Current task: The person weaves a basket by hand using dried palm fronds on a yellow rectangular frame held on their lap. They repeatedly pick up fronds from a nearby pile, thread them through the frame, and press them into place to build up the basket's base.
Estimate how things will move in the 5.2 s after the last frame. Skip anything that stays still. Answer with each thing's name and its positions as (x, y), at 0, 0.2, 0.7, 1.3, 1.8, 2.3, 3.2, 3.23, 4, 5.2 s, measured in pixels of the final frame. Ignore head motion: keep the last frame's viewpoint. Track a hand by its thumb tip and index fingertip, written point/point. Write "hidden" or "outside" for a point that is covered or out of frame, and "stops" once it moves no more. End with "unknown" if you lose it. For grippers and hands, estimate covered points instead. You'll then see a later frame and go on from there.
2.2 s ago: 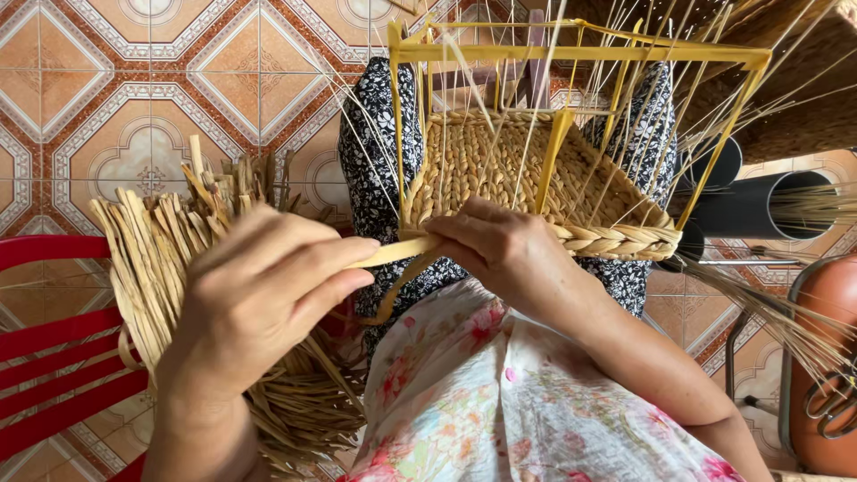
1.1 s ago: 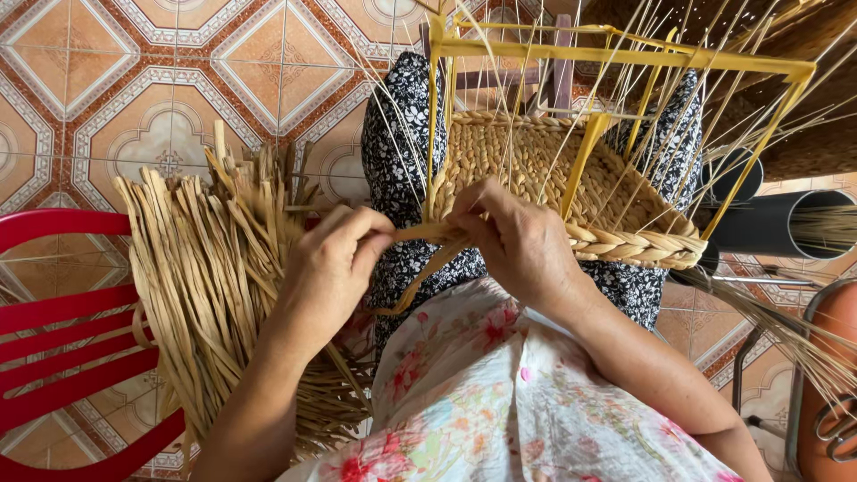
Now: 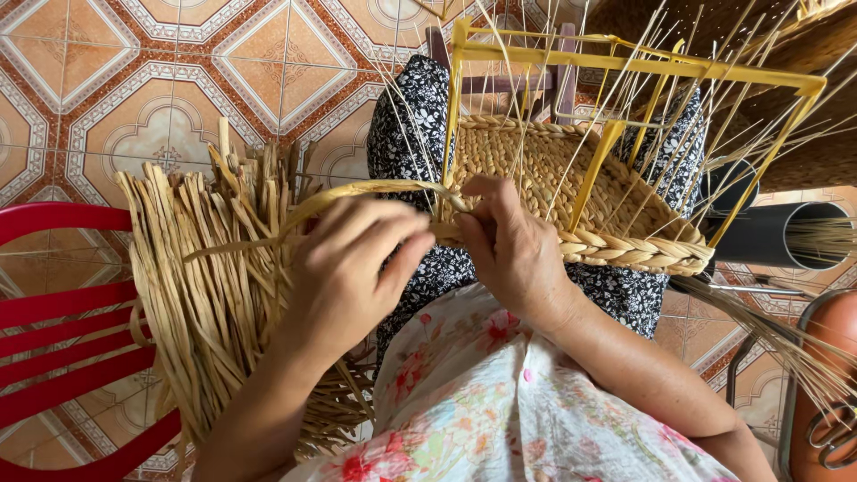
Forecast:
woven basket on yellow rectangular frame: (589, 163) (594, 167) (595, 167) (595, 159) (595, 159) (601, 166) (661, 145) (680, 141) (520, 150) (505, 127)
dried palm frond strip: (321, 201) (356, 164) (348, 295) (475, 204) (269, 202) (343, 224) (426, 190) (423, 191) (643, 186) (615, 145)
dried palm frond strip: (439, 233) (426, 251) (413, 311) (419, 289) (419, 289) (421, 254) (429, 235) (438, 238) (602, 263) (602, 263)
left hand: (432, 241)/(417, 226) (433, 206)/(445, 193) (440, 217)/(455, 206) (414, 202)/(409, 204) (181, 174)/(229, 166) (439, 266)/(421, 261) (409, 171)/(420, 174) (398, 162)/(408, 160) (366, 185)/(368, 163) (648, 189)/(639, 183)
right hand: (466, 214)/(472, 194) (463, 215)/(469, 216) (461, 232)/(457, 216) (666, 219)/(653, 209) (585, 231)/(572, 216) (463, 217)/(457, 185) (508, 204)/(520, 159) (542, 198)/(546, 153) (668, 198)/(665, 165) (662, 192)/(663, 185)

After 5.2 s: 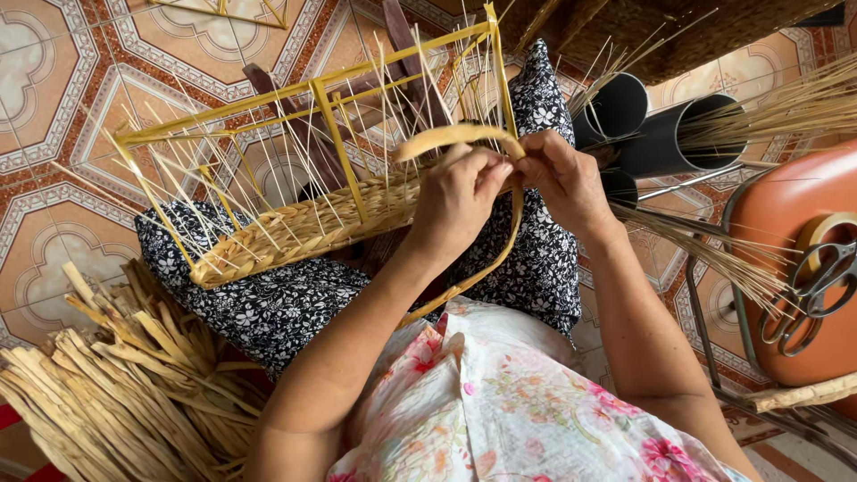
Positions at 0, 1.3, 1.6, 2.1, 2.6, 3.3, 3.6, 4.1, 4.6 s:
woven basket on yellow rectangular frame: (335, 167) (335, 172) (336, 168) (346, 169) (340, 166) (381, 146) (368, 146) (376, 146) (351, 176)
dried palm frond strip: (455, 134) (451, 189) (352, 190) (413, 177) (349, 210) (393, 261) (380, 268) (387, 266) (427, 238)
dried palm frond strip: (482, 272) hidden hidden (487, 193) (464, 219) (484, 203) (485, 202) (495, 196) (486, 213)
long dried palm frond strip: hidden hidden hidden hidden hidden hidden (62, 427) (56, 405) (269, 339)
left hand: (504, 166)/(496, 162) (442, 192)/(438, 180) (497, 201)/(478, 183) (494, 147)/(496, 140) (449, 206)/(420, 149) (293, 287)/(283, 271) (44, 406)/(55, 405) (31, 395)/(31, 393) (423, 308)/(419, 287)
right hand: (522, 160)/(520, 153) (484, 187)/(475, 169) (488, 173)/(489, 162) (505, 163)/(505, 165) (491, 183)/(484, 178) (502, 157)/(502, 134) (526, 150)/(522, 143) (539, 149)/(535, 141) (453, 301)/(456, 290)

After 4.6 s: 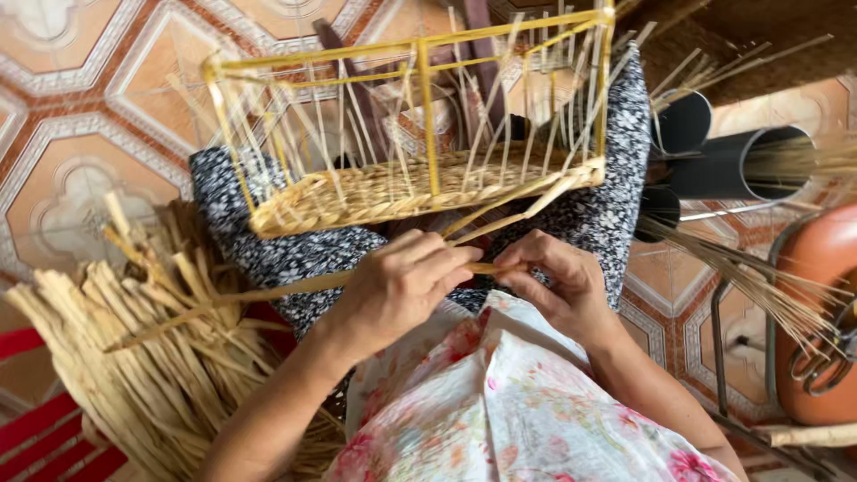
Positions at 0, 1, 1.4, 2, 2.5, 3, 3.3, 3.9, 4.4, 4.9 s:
dried palm frond strip: (489, 210) (556, 187) (554, 176) (512, 184) (586, 94) (495, 154) (508, 193) hidden hidden hidden
dried palm frond strip: (552, 195) (542, 219) (545, 210) (485, 224) (468, 257) (386, 276) (500, 239) (488, 218) (495, 206) (496, 214)
long dried palm frond strip: (315, 283) (371, 263) (364, 265) (464, 238) (487, 241) (491, 218) (493, 204) (317, 230) (360, 171) (250, 175)
left hand: (472, 279)/(473, 258) (554, 194)/(550, 178) (539, 189)/(536, 182) (500, 191)/(496, 178) (555, 164)/(550, 156) (551, 203)/(551, 172) (494, 208)/(487, 177) (508, 191)/(504, 166) (517, 137)/(519, 146) (490, 187)/(486, 153)
right hand: (501, 278)/(505, 268) (575, 207)/(584, 206) (566, 164)/(570, 158) (543, 188)/(542, 170) (557, 169)/(557, 161) (538, 177)/(535, 177) (541, 166)/(548, 164) (520, 192)/(518, 171) (534, 165)/(530, 162) (518, 176)/(513, 177)

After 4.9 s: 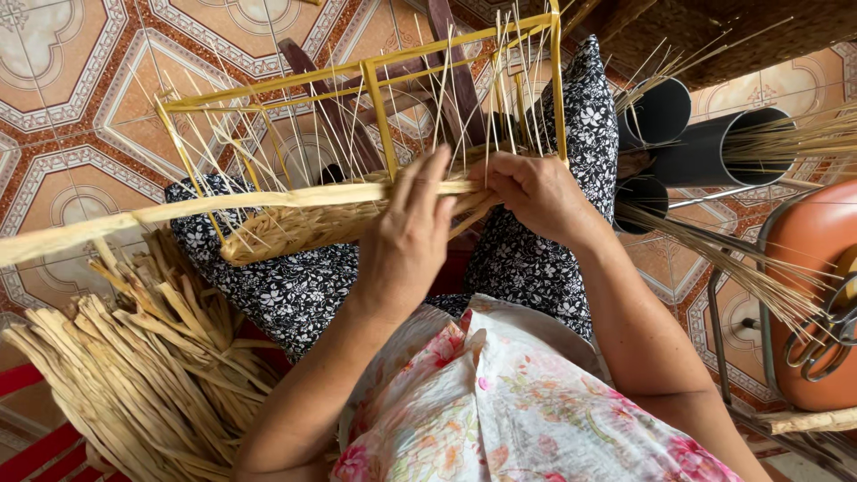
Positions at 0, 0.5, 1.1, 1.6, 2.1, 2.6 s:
dried palm frond strip: hidden hidden (406, 124) (474, 84) (354, 181) hidden
dried palm frond strip: (469, 217) (356, 295) (352, 170) (372, 154) (245, 137) (249, 139)
long dried palm frond strip: (214, 204) (265, 259) (241, 264) (277, 279) (286, 308) (294, 298)
left hand: (453, 194)/(445, 160) (469, 229)/(459, 194) (437, 203)/(406, 203) (464, 153)/(466, 162) (438, 204)/(422, 181) (441, 218)/(451, 178)
right hand: (487, 177)/(482, 178) (502, 154)/(499, 151) (470, 178)/(472, 165) (484, 168)/(484, 163) (469, 189)/(463, 182) (475, 168)/(476, 157)

